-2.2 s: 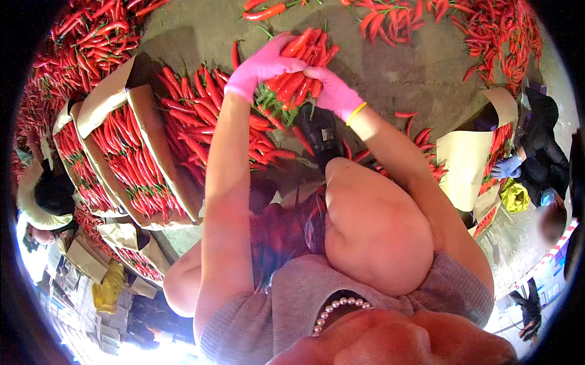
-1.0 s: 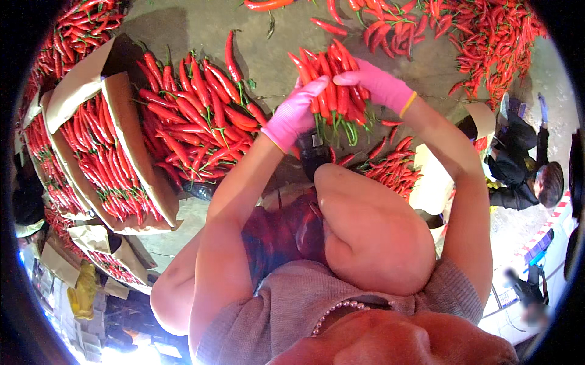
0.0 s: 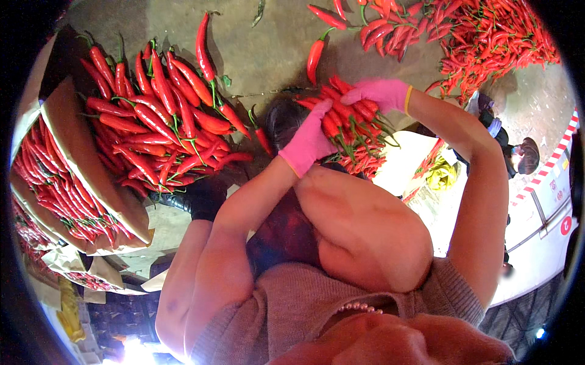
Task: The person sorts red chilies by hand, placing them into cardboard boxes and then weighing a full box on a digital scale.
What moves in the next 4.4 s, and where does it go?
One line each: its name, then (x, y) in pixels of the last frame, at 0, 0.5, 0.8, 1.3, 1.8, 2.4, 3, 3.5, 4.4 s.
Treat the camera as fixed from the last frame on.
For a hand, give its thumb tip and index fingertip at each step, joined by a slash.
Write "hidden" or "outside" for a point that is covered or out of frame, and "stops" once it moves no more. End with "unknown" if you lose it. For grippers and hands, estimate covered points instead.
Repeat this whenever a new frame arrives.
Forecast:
bunch of red chilies: (350, 114) (354, 114) (349, 121) (50, 211) (33, 148) (41, 151) (38, 153) (41, 183) (40, 185)
left hand: (329, 99)/(353, 100) (336, 95)/(353, 97) (347, 107)/(353, 94) (39, 242)/(27, 189) unknown
right hand: (341, 99)/(336, 108) (347, 96)/(343, 104) (354, 114)/(339, 90) unknown

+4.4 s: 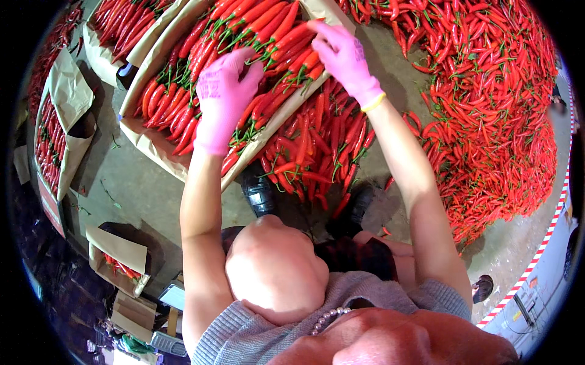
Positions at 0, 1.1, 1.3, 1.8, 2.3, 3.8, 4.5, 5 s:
bunch of red chilies: (274, 36) (263, 23) (270, 21) (275, 27) (258, 24) (259, 22) (270, 33) (276, 38)
left hand: (259, 64)/(253, 54) (263, 30)/(245, 0) (271, 35)/(254, 3) (272, 27)/(247, 1) (211, 18)/(200, 8) (205, 51)/(198, 38) (256, 78)/(245, 71) (262, 90)/(253, 86)
right hand: (315, 43)/(310, 25) outside outside outside (249, 7)/outside outside (323, 47)/(320, 39) (328, 45)/(324, 38)

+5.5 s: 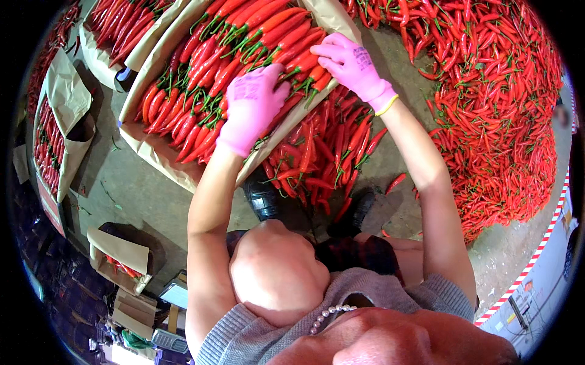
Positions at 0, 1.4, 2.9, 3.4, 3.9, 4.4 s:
left hand: (288, 83)/(280, 68) (212, 118)/(207, 110) (246, 122)/(249, 96) (211, 182)/(211, 151) (357, 131)/(346, 122) (353, 148)/(336, 127)
right hand: (321, 61)/(314, 50) (317, 45)/(324, 14) (400, 294)/(410, 280) (371, 159)/(378, 143) (379, 157)/(382, 151) (387, 152)/(391, 143)

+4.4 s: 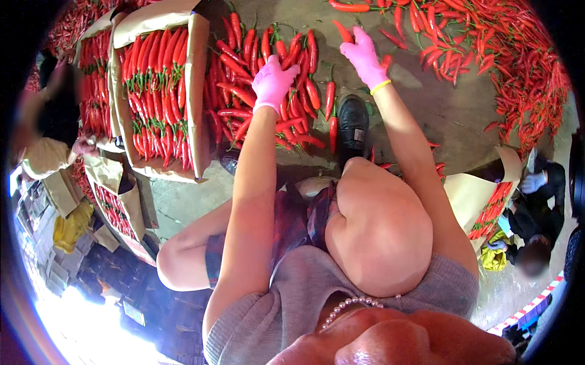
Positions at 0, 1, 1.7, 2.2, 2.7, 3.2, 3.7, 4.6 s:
bunch of red chilies: (346, 34) (333, 21) (366, 60) (307, 26) (300, 21) (311, 33) (339, 34) (331, 28)
small handful of red chilies: (288, 62) (247, 52) (285, 93) (265, 87) (264, 80) (278, 81) (278, 88) (248, 75)
left hand: (296, 68)/(273, 63) (247, 65)/(248, 51) (284, 102)/(282, 89) (272, 93)/(255, 84) (276, 86)/(262, 81) (284, 96)/(270, 87) (278, 99)/(269, 87) (261, 83)/(253, 71)
right hand: (338, 46)/(340, 35) (327, 37)/(324, 22) (363, 73)/(356, 57) (311, 35)/(310, 23) (301, 18)/(303, 2) (320, 48)/(315, 36) (348, 50)/(339, 37) (341, 39)/(338, 21)

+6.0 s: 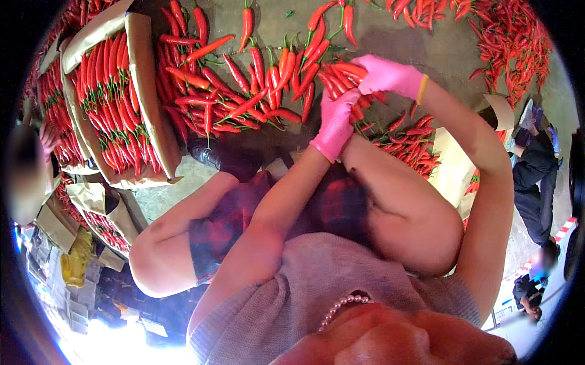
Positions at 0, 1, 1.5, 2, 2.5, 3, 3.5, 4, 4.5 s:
bunch of red chilies: (346, 85) (288, 69) (340, 87) (308, 102) (327, 86) (316, 68) (297, 42) (299, 55) (307, 44)
left hand: (351, 90)/(340, 75) (291, 69)/(286, 63) (336, 91)/(329, 79) (309, 101)/(295, 85) (329, 84)/(316, 51) (328, 71)/(319, 34) (296, 38)/(298, 32) (301, 51)/(300, 44) (311, 40)/(303, 31)
right hand: (360, 92)/(341, 81) (300, 68)/(285, 43) (343, 90)/(330, 74) (312, 103)/(304, 90) (326, 90)/(316, 80) (326, 72)/(323, 54) (305, 40)/(302, 32) (308, 55)/(297, 40) (315, 49)/(308, 32)

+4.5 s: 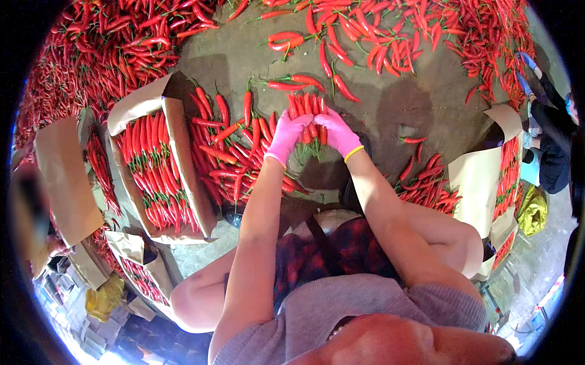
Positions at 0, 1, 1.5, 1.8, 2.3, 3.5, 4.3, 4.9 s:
bunch of red chilies: (308, 119) (326, 64) (355, 122) (345, 116) (327, 81) (327, 131) (329, 194) (216, 156)
left hand: (310, 115)/(304, 108) (304, 45)/(310, 48) (352, 107)/(357, 107) (359, 106)/(357, 97) (333, 76)/(315, 60) (316, 122)/(325, 113) (316, 175)/(337, 184) (209, 152)/(229, 140)
right hand: (314, 122)/(307, 108) (312, 48)/(308, 47) (358, 115)/(346, 107) (362, 111)/(343, 100) (334, 78)/(329, 66) (324, 125)/(314, 112) (321, 176)/(317, 185) (206, 157)/(198, 142)

